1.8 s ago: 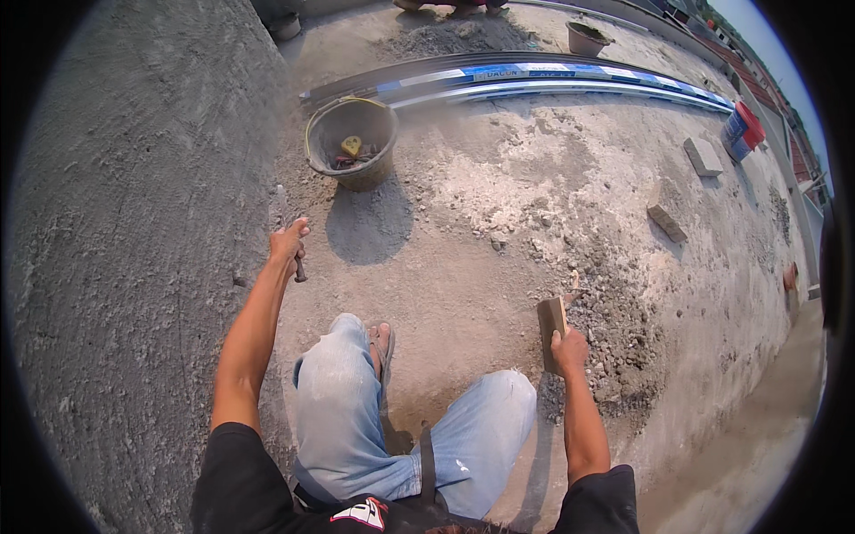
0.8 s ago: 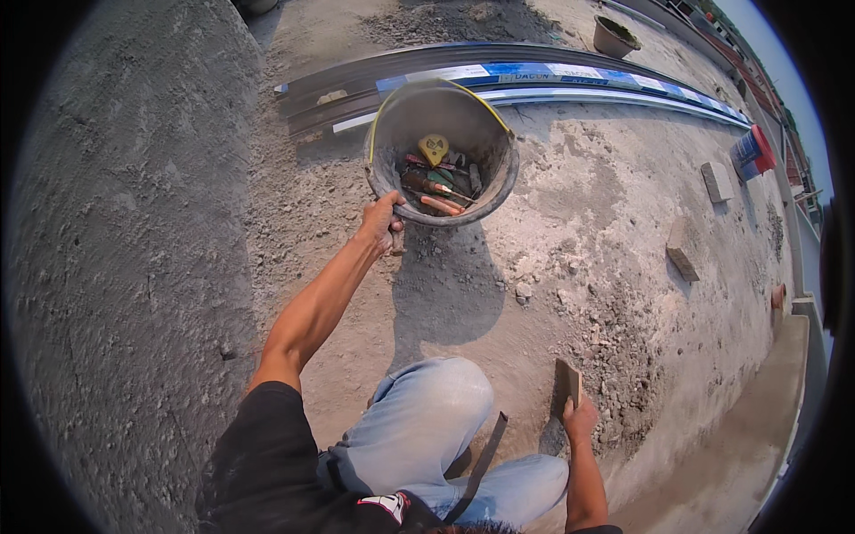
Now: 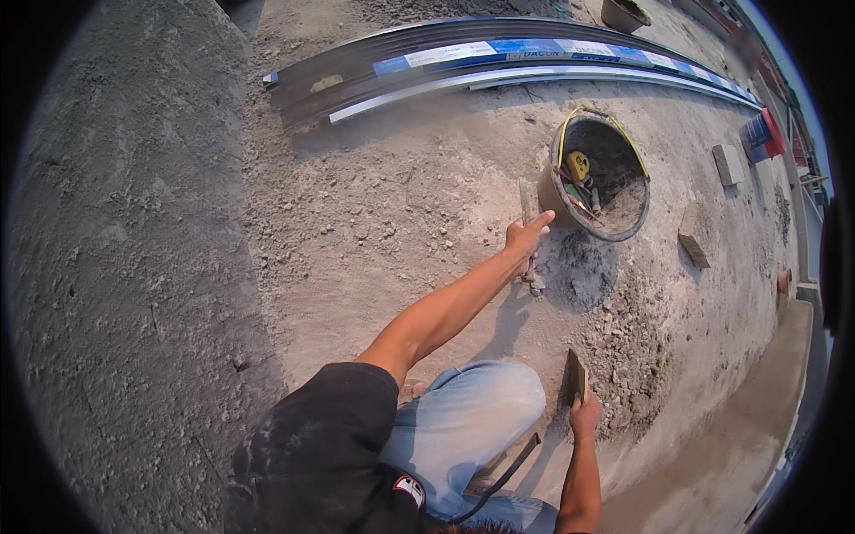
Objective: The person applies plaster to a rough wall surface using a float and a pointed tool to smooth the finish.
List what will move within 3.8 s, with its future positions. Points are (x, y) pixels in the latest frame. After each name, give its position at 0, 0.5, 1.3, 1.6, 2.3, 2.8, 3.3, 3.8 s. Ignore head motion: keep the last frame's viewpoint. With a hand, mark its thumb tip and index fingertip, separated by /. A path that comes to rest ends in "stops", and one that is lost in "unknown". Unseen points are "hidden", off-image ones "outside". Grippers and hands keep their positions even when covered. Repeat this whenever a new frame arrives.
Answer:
steel rebar chisel: (529, 238) (379, 297) (274, 479) outside outside outside outside outside
flat wooden board: (576, 380) (546, 303) (420, 224) (421, 224) (310, 331) (300, 343) (290, 333) (326, 349)
left hand: (550, 214)/(540, 222) (397, 283)/(398, 294) (285, 476)/(295, 485) outside outside outside outside outside
right hand: (577, 399)/(580, 395) (568, 328)/(565, 317) (435, 225)/(435, 222) (433, 225)/(435, 221) (310, 330)/(305, 328) (304, 341)/(301, 339) (300, 330)/(289, 335) (334, 343)/(325, 352)

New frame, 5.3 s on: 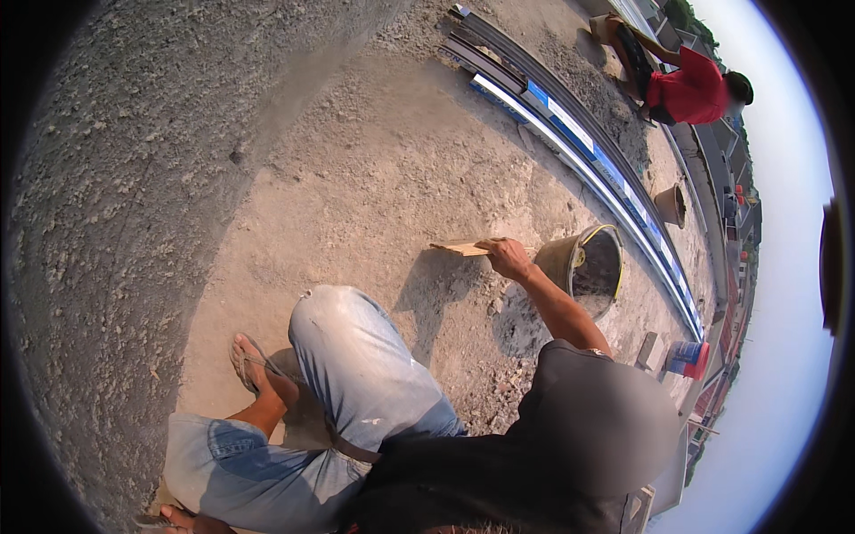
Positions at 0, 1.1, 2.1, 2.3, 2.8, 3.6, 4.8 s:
steel rebar chisel: (158, 521) (129, 478) (263, 305) (368, 263) (533, 215) (516, 123) (463, 97)
flat wooden board: (474, 247) (485, 313) (507, 311) (508, 309) (482, 248) (424, 130) (390, 74)
left hand: (161, 505)/(162, 504) (132, 459)/(131, 457) (285, 315)/(257, 333) (389, 273)/(357, 279) (544, 227)/(521, 215) (529, 131)/(510, 125) (481, 99)/(461, 97)
right hand: (490, 244)/(477, 235) (489, 329)/(481, 316) (505, 323)/(509, 310) (506, 324)/(512, 310) (524, 267)/(525, 264) (421, 129)/(419, 125) (391, 74)/(390, 75)

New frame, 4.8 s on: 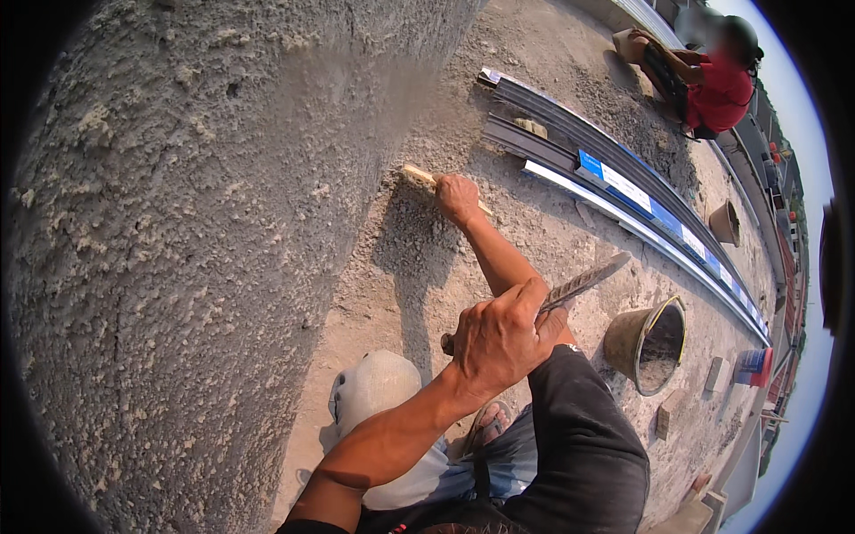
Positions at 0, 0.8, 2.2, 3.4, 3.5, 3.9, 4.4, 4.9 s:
steel rebar chisel: (541, 304) (534, 293) (530, 292) (530, 291) (502, 280) (516, 275) (509, 271) (530, 280)
flat wooden board: (441, 187) (445, 168) (450, 219) (432, 203) (414, 211) (425, 221) (425, 238) (443, 225)
left hand: (560, 309)/(539, 302) (559, 292)/(532, 297) (558, 290)/(530, 292) (559, 285)/(530, 291) (529, 273)/(502, 282) (547, 274)/(522, 276) (534, 266)/(510, 271) (556, 278)/(533, 277)
right hand: (442, 187)/(441, 188) (441, 174)/(447, 177) (454, 226)/(457, 225) (432, 211)/(435, 209) (419, 209)/(422, 210) (424, 219)/(425, 217) (433, 244)/(432, 241) (447, 230)/(443, 226)

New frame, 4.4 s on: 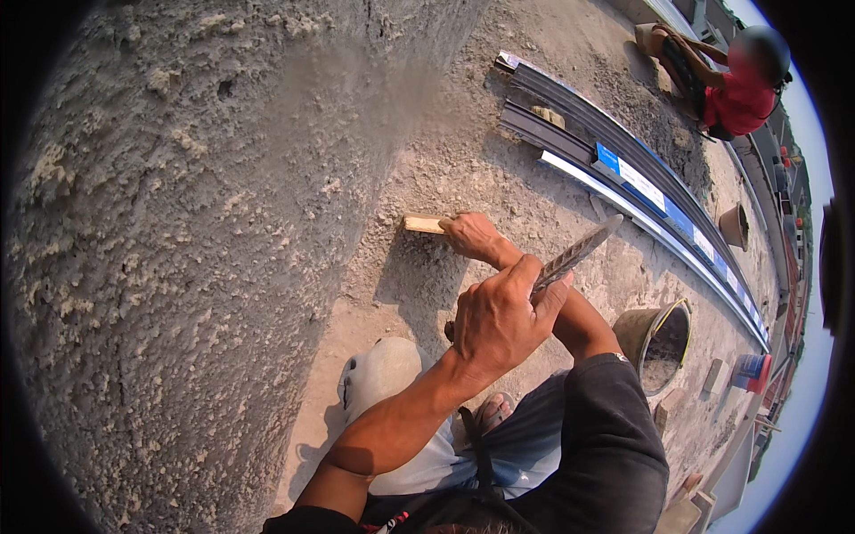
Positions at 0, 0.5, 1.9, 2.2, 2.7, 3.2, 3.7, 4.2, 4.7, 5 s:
steel rebar chisel: (538, 282) (559, 292) (576, 311) (564, 305) (571, 329) (520, 278) (531, 277) (520, 306) (374, 492) outside
flat wooden board: (444, 227) (463, 215) (477, 202) (487, 247) (528, 247) (551, 284) (560, 281) (549, 285) (519, 245) (450, 216)
left hand: (565, 280)/(539, 281) (586, 293)/(562, 289) (596, 318)/(576, 307) (586, 312)/(565, 304) (589, 335)/(568, 330) (541, 283)/(526, 309) (549, 280)/(537, 307) (536, 307)/(529, 336) (404, 495)/(416, 486) outside/(370, 532)
right hand: (452, 234)/(451, 230) (467, 221)/(463, 216) (479, 207)/(479, 207) (487, 247)/(486, 244) (533, 253)/(523, 242) (564, 291)/(558, 282) (569, 283)/(569, 281) (559, 294)/(557, 289) (523, 248)/(520, 247) (455, 217)/(448, 216)

